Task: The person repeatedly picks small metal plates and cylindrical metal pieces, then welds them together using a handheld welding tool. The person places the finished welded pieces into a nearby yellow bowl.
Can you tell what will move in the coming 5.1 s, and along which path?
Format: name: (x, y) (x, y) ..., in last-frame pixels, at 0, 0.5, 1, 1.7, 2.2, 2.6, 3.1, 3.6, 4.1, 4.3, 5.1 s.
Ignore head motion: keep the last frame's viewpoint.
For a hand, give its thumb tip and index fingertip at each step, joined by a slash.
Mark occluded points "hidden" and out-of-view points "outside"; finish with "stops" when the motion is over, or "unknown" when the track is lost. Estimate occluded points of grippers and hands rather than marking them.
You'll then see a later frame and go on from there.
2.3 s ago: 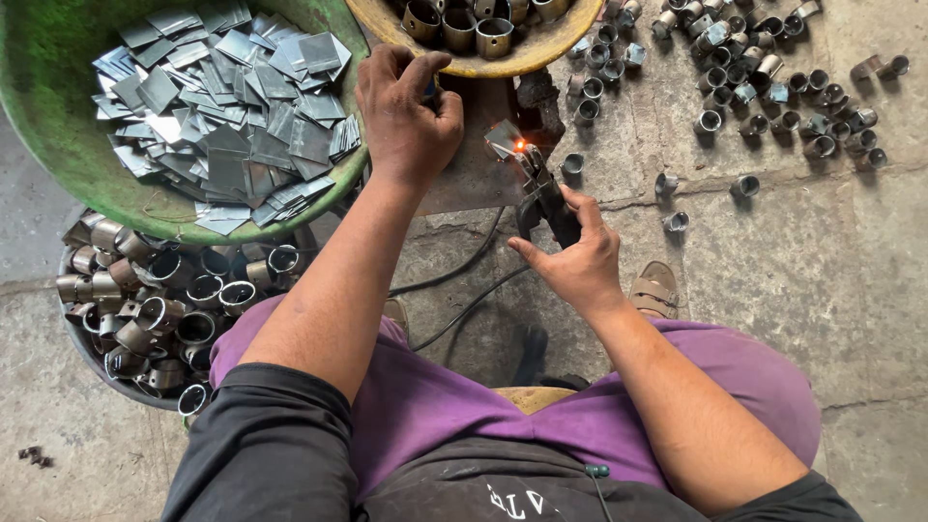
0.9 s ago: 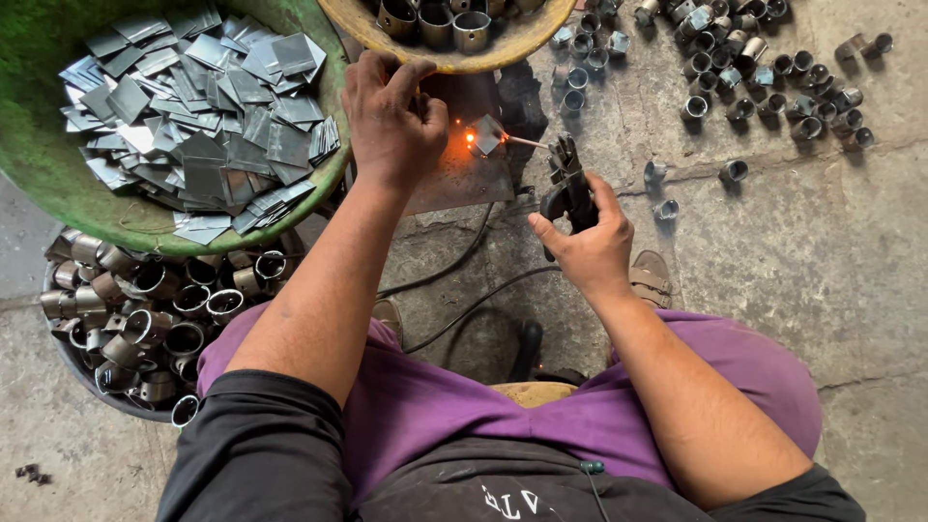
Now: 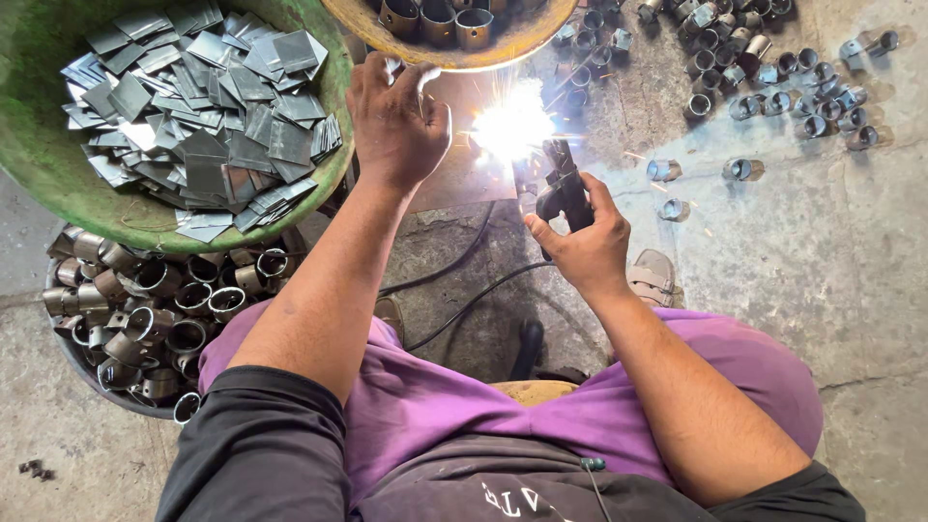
black welding electrode holder: (566, 188) (624, 174) (649, 182) (802, 162) (717, 174) (706, 170) (674, 175) (666, 176) (628, 179) stops
metal cylinder with welded plate: (491, 136) (493, 137) (497, 135) (700, 104) hidden hidden hidden hidden hidden hidden hidden
left hand: (430, 106)/(431, 73) (490, 169)/(501, 83) (479, 154)/(508, 78) (588, 118)/(591, 34) outside outside (471, 166)/(494, 150) (431, 156)/(443, 124) (252, 161)/(278, 117) (255, 156)/(291, 110) (268, 102)/(272, 97)
right hand: (526, 215)/(569, 176) (578, 186)/(614, 176) (616, 186)/(646, 166) (817, 147)/(821, 133) (722, 154)/(724, 147) (704, 154)/(705, 150) (671, 147)/(672, 142) (651, 154)/(666, 152) (602, 171)/(624, 166) (594, 182)/(618, 175) (596, 181)/(622, 177)

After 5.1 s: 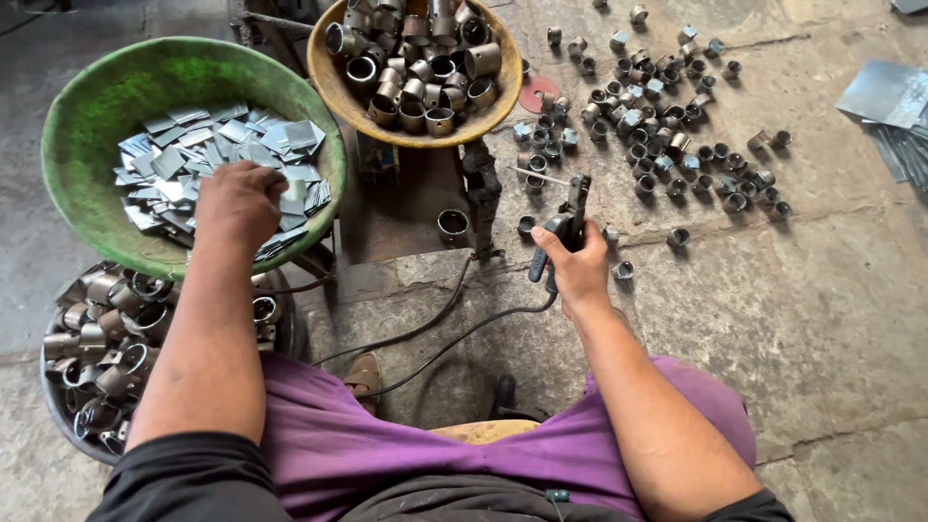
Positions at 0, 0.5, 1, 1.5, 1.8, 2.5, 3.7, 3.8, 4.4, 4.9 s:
black welding electrode holder: (563, 232) (562, 227) (562, 233) (546, 237) (543, 238) (584, 242) (735, 340) (734, 339) (698, 268) (646, 242)
short metal cylinder: (452, 225) (452, 225) (452, 225) (452, 225) (452, 225) (452, 225) (559, 319) (557, 324) (586, 265) (490, 215)
small square metal plate: hidden hidden (273, 208) (423, 277) (434, 221) (456, 226) hidden hidden hidden hidden
left hand: (278, 183)/(282, 180) (279, 238)/(277, 211) (295, 212)/(278, 196) (417, 289)/(412, 267) (431, 233)/(418, 216) (445, 232)/(442, 217) (534, 358)/(543, 350) (543, 355)/(546, 341) (575, 280)/(574, 259) (486, 234)/(485, 197)
right hand: (537, 233)/(557, 231) (532, 231)/(554, 230) (534, 231)/(555, 226) (519, 243)/(543, 237) (516, 244)/(540, 242) (570, 223)/(579, 226) (753, 328)/(737, 319) (749, 329)/(734, 319) (705, 247)/(697, 244) (639, 220)/(640, 225)

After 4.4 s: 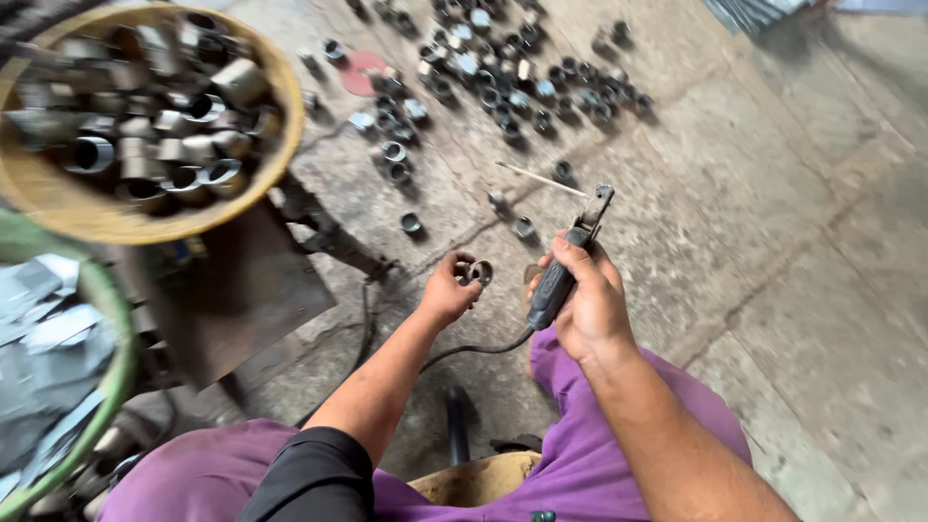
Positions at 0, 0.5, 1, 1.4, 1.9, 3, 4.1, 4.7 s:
black welding electrode holder: (566, 268) (501, 263) (443, 260) (428, 264) (435, 251) (424, 244) (439, 252) (409, 284)
short metal cylinder: (477, 273) (317, 306) (266, 321) (265, 339) (269, 315) (266, 351) (266, 351) (273, 338)
small square metal plate: hidden hidden hidden hidden hidden hidden outside (281, 298)
left hand: (477, 286)/(470, 262) (345, 295)/(327, 256) (288, 310)/(298, 291) (285, 323)/(284, 298) (274, 308)/(284, 288) (250, 479)/(255, 470) outside (290, 321)/(259, 297)
right hand: (564, 246)/(559, 239) (483, 244)/(490, 244) (416, 240)/(431, 239) (398, 245)/(412, 242) (403, 242)/(422, 242) (391, 233)/(413, 237) (407, 244)/(431, 238) (376, 295)/(411, 280)

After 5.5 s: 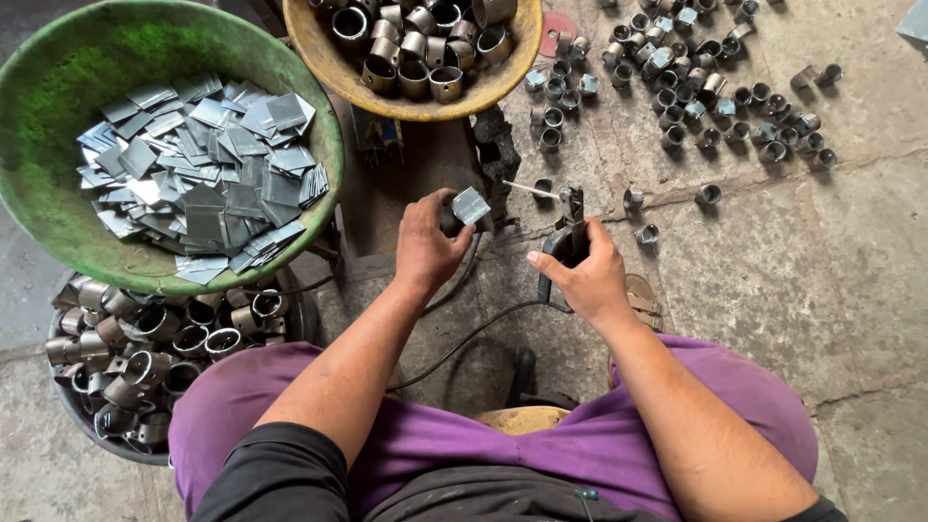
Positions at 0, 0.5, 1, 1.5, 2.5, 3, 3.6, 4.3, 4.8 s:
black welding electrode holder: (564, 244) (553, 244) (544, 249) (543, 255) (532, 257) (534, 258) (576, 233) (569, 242) (572, 245)
left hand: (470, 229)/(452, 193) (467, 227)/(448, 191) (466, 226)/(450, 195) (468, 225)/(457, 211) (462, 237)/(456, 215) (454, 236)/(442, 198) (467, 233)/(454, 215) (428, 215)/(419, 154) (469, 235)/(451, 196)
right hand: (532, 256)/(566, 240) (521, 265)/(555, 243) (515, 275)/(546, 245) (515, 280)/(545, 244) (508, 288)/(535, 250) (510, 286)/(537, 259) (537, 246)/(574, 237) (532, 256)/(570, 237) (534, 257)/(570, 244)

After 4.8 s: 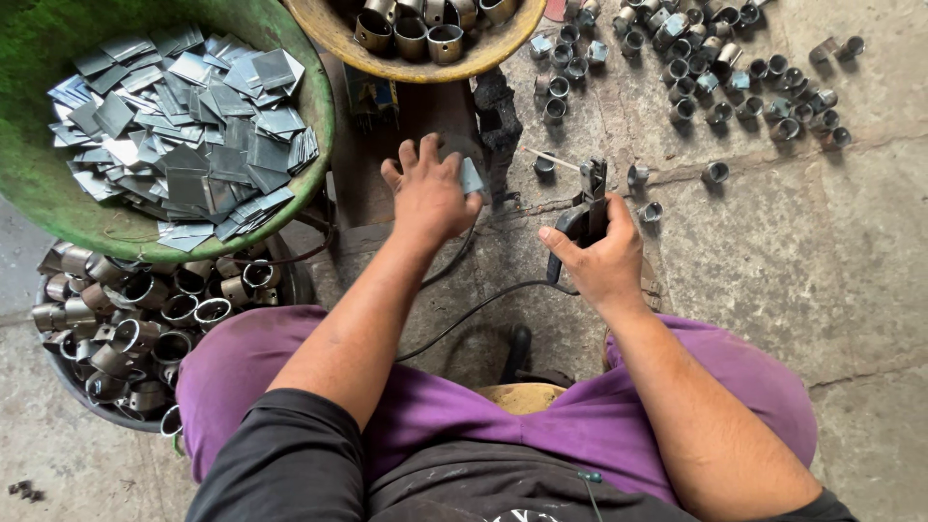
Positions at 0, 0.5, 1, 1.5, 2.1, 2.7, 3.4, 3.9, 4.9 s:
black welding electrode holder: (583, 218) (554, 225) (542, 237) (538, 239) (536, 237) (536, 232) (570, 218) (653, 209) (780, 179)
short metal cylinder: hidden hidden hidden hidden hidden hidden hidden (450, 189) (608, 131)
small square metal plate: (468, 177) (463, 181) (463, 181) (463, 181) (463, 181) (463, 181) (463, 181) (458, 180) (608, 128)
left hand: (474, 204)/(457, 161) (449, 223)/(446, 136) (441, 178)/(430, 117) (440, 176)/(431, 119) (437, 186)/(433, 129) (446, 213)/(441, 144) (452, 202)/(445, 126) (461, 210)/(462, 139) (559, 146)/(569, 98)
right hand: (543, 229)/(581, 216) (521, 248)/(561, 213) (512, 259)/(548, 220) (510, 262)/(546, 219) (509, 258)/(544, 221) (507, 257)/(540, 218) (531, 232)/(573, 211) (682, 171)/(662, 176) (862, 143)/(799, 141)

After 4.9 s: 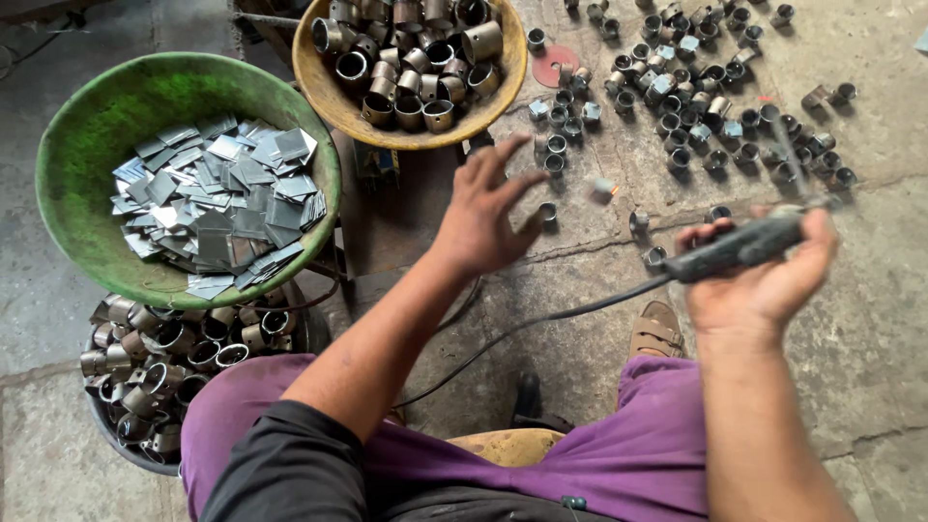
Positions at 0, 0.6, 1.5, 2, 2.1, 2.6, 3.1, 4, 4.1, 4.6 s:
black welding electrode holder: (740, 246) (651, 253) (615, 245) (602, 253) (599, 250) (598, 246) (597, 247) (589, 250) stops
short metal cylinder: hidden (367, 56) (450, 237) (458, 237) (457, 238) (459, 226) (458, 235) stops
left hand: (536, 219)/(542, 179) (388, 66)/(372, 64) (443, 234)/(441, 224) (452, 232)/(452, 226) (456, 232)/(458, 228) (458, 231)/(450, 221) (444, 259)/(457, 253) (225, 265)/(218, 228) (225, 268)/(219, 223) (218, 235)/(195, 214)
right hand: (805, 215)/(753, 212) (673, 224)/(652, 227) (617, 233)/(614, 231) (596, 238)/(598, 234) (595, 238)/(596, 235) (589, 238)/(591, 236) (592, 237)/(593, 229) (579, 238)/(582, 231) stops

